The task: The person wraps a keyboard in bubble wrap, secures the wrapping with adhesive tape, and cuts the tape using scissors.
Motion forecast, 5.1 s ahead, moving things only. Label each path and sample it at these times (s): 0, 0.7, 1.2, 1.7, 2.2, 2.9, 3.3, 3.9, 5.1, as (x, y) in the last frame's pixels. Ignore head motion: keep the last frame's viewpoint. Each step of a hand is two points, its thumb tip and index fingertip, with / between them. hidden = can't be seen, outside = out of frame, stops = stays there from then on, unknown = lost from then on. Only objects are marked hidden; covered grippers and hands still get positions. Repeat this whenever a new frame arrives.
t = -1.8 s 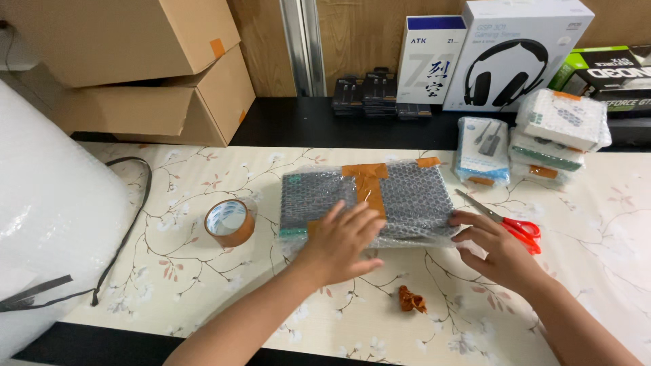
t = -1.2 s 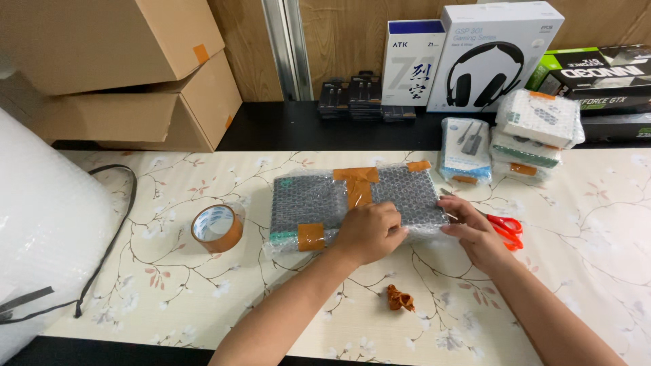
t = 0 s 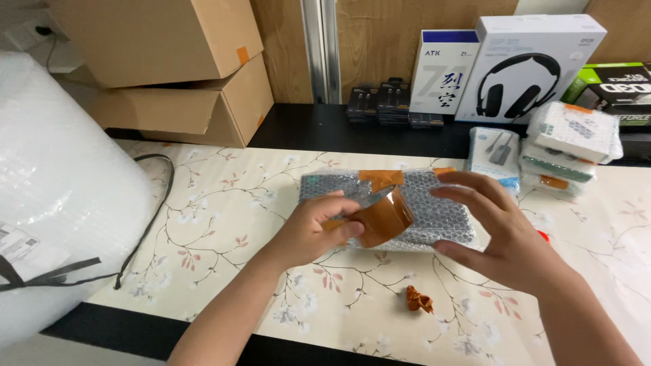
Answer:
roll of brown packing tape: (379, 215) (409, 195) (382, 190) (390, 235) (383, 232) (383, 237) (381, 236) (385, 235) (386, 238)
left hand: (362, 226)/(368, 220) (394, 209)/(384, 202) (383, 217)/(375, 226) (402, 230)/(390, 226) (407, 251)/(424, 217) (400, 243)/(416, 200) (407, 249)/(424, 208) (393, 236)/(406, 189) (394, 234)/(409, 194)
right hand: (438, 244)/(433, 195) (413, 235)/(428, 199) (399, 254)/(410, 205) (418, 240)/(406, 228) (403, 247)/(394, 246) (413, 249)/(393, 243) (406, 250)/(392, 251) (406, 243)/(389, 234) (409, 250)/(395, 239)

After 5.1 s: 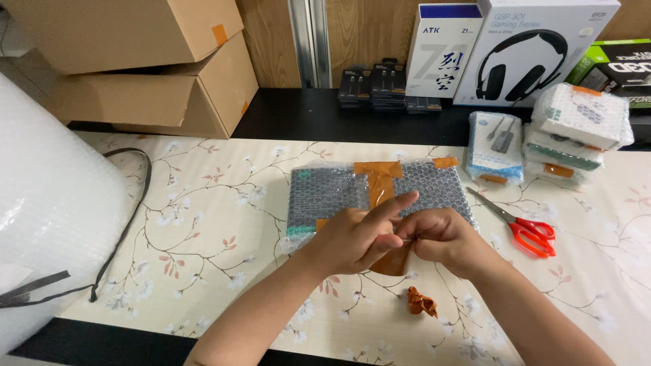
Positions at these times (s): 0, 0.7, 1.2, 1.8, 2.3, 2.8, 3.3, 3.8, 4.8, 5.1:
roll of brown packing tape: (388, 246) (372, 209) (376, 211) (398, 228) (398, 234) (426, 257) (423, 275) (416, 277) (413, 270) (414, 269)
red-handled scissors: (516, 224) (516, 224) (516, 224) (516, 224) (516, 224) (516, 224) (516, 224) (516, 224) (518, 221) (558, 209)
left hand: (396, 241)/(411, 195) (396, 238)/(403, 198) (401, 239)/(407, 199) (400, 240)/(385, 163) (410, 231)/(384, 163) (441, 269)/(407, 190) (436, 288)/(415, 241) (430, 249)/(423, 245) (419, 227)/(417, 222) (422, 228)/(420, 222)
right hand: (410, 252)/(395, 241) (404, 223)/(405, 210) (410, 219)/(406, 215) (450, 196)/(439, 194) (413, 230)/(413, 218) (453, 217)/(451, 211) (439, 248)/(425, 200) (438, 245)/(422, 179) (533, 236)/(553, 244) (570, 251)/(583, 223)

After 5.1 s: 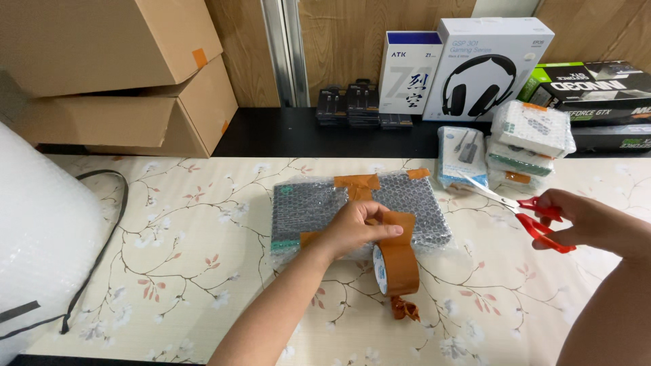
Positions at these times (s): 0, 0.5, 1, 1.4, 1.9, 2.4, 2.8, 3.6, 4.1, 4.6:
roll of brown packing tape: (396, 268) (399, 268) (399, 271) (399, 271) (391, 273) (290, 213) (296, 209) stops
red-handled scissors: (520, 209) (461, 239) (456, 237) (461, 245) (516, 200) (499, 220) (492, 215) stops
short strip of brown tape: hidden (401, 228) (400, 220) (395, 241) (399, 313) (329, 246) (334, 238) (402, 248) (426, 261) (423, 238)
left hand: (401, 231)/(399, 225) (403, 228)/(397, 220) (404, 223)/(397, 224) (382, 241)/(383, 255) (396, 322)/(382, 318) (332, 258)/(297, 248) (340, 242)/(322, 227) (406, 259)/(397, 242) (431, 271)/(422, 253) (428, 243)/(404, 254)
right hand: (533, 247)/(542, 221) (489, 261)/(483, 235) (476, 244)/(481, 238) (481, 254)/(493, 249) (516, 219)/(521, 236) (518, 229)/(523, 236) (513, 224)/(515, 225) (443, 253)/(434, 231) (447, 236)/(438, 226) (458, 234)/(448, 224)

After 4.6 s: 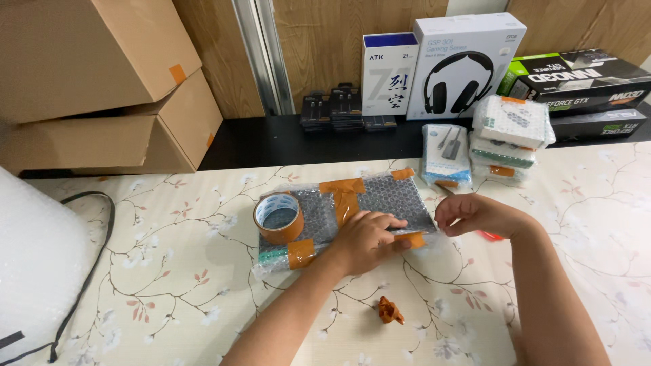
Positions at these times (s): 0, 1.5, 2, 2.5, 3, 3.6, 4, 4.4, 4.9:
short strip of brown tape: (410, 240) (437, 233) (431, 240) (424, 244) (409, 244) (434, 224) (406, 247) (409, 243) (406, 236)
left hand: (414, 245)/(393, 257) (395, 245)/(412, 242) (394, 246)/(413, 242) (394, 245)/(397, 237) (392, 253)/(398, 235) (393, 240)/(399, 236) (394, 239)/(399, 235) (404, 248)/(396, 231) (401, 231)/(396, 234)
right hand: (447, 233)/(436, 223) (442, 227)/(429, 238) (434, 247)/(416, 228) (423, 247)/(420, 241) (406, 244)/(402, 239) (440, 225)/(439, 219) (404, 247)/(404, 244) (405, 247)/(402, 239) (417, 230)/(412, 223)

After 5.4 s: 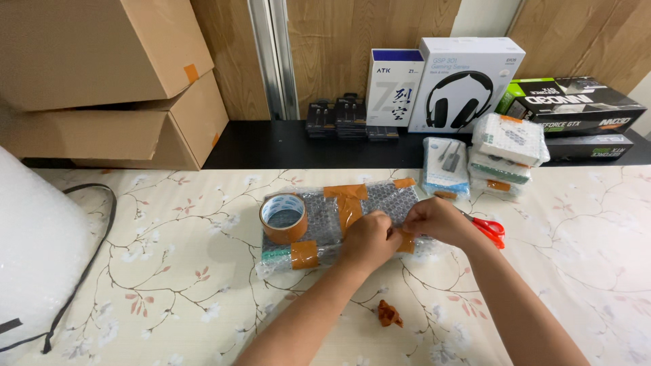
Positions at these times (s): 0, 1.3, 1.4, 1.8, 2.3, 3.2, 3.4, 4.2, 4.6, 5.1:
bubble-wrapped keyboard box: (344, 223) (345, 222) (343, 223) (342, 215) (376, 146) (346, 196) (348, 197) (350, 190) (364, 194) (353, 195)
roll of brown packing tape: (284, 218) (280, 214) (269, 202) (201, 215) stops
left hand: (394, 233)/(385, 241) (295, 234)/(291, 220) (276, 224)/(270, 215) (216, 232)/(210, 221) (331, 222)/(300, 180) (351, 210)/(316, 209) (344, 213)/(314, 219) (367, 214)/(328, 205) (342, 238)/(332, 226) (336, 227)/(333, 193)
right hand: (404, 230)/(406, 228) (369, 273)/(368, 212) (368, 270)/(368, 212) (371, 247)/(378, 213) (447, 183)/(420, 189) (404, 201)/(404, 188) (445, 189)/(413, 182) (414, 204)/(421, 192) (424, 202)/(430, 200) (442, 189)/(440, 191)

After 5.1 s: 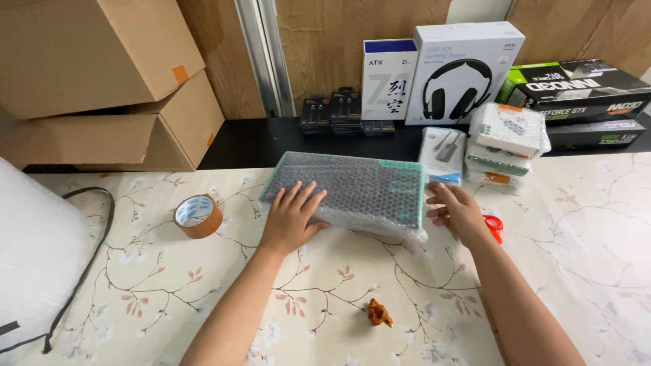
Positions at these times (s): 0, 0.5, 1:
bubble-wrapped keyboard box: (346, 192) (335, 163) (354, 153)
left hand: (329, 225)/(326, 191) (328, 192)/(316, 166) (344, 184)/(340, 157)
right hand: (437, 184)/(436, 186) (429, 195)/(430, 194) (420, 205)/(425, 194)

